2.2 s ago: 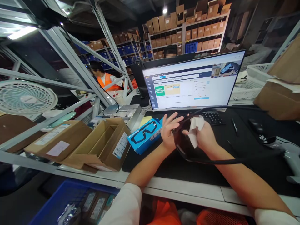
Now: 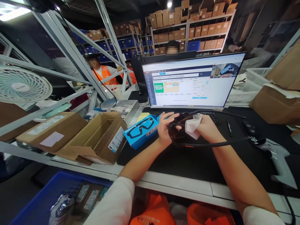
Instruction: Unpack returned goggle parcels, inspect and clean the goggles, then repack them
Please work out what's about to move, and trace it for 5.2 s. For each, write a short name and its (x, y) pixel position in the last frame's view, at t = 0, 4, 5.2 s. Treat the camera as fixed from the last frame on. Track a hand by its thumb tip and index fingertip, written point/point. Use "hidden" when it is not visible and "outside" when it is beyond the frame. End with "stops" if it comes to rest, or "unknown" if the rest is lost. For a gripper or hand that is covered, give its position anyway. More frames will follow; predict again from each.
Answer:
black goggles with tinted lens: (180, 128) (185, 116) (185, 113)
white cleaning cloth: (193, 126) (188, 129) (183, 128)
left hand: (182, 127)/(174, 121) (177, 122)/(181, 111) (176, 119)/(179, 110)
right hand: (190, 123)/(189, 123) (181, 124)/(180, 127) (178, 125)/(178, 128)

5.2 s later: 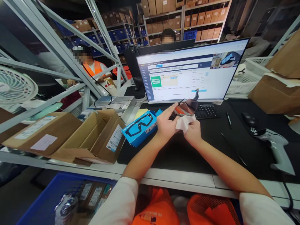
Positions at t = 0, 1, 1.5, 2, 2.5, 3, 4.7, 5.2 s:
black goggles with tinted lens: (186, 108) (180, 104) (186, 108) (186, 108) (186, 109) (182, 106) (181, 121) (179, 115)
white cleaning cloth: (185, 122) (220, 107) (184, 123) (183, 123) (183, 123) (187, 120) hidden (188, 108)
left hand: (176, 113)/(179, 104) (169, 110)/(172, 100) (177, 115)/(180, 106) (176, 114)/(179, 105) (175, 114)/(179, 105) (171, 112)/(175, 102) (180, 118)/(192, 115) (181, 111)/(184, 110)
right hand: (178, 120)/(178, 123) (233, 92)/(223, 94) (182, 117)/(181, 117) unknown

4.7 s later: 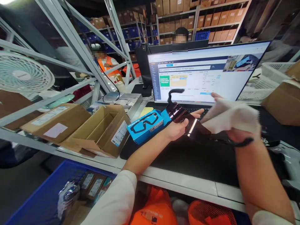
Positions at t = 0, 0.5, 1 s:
black goggles with tinted lens: (188, 122) (187, 117) (188, 122)
white cleaning cloth: hidden (196, 110) (206, 112)
left hand: (188, 120)/(200, 117) (189, 113)/(192, 112) (189, 117)/(194, 114)

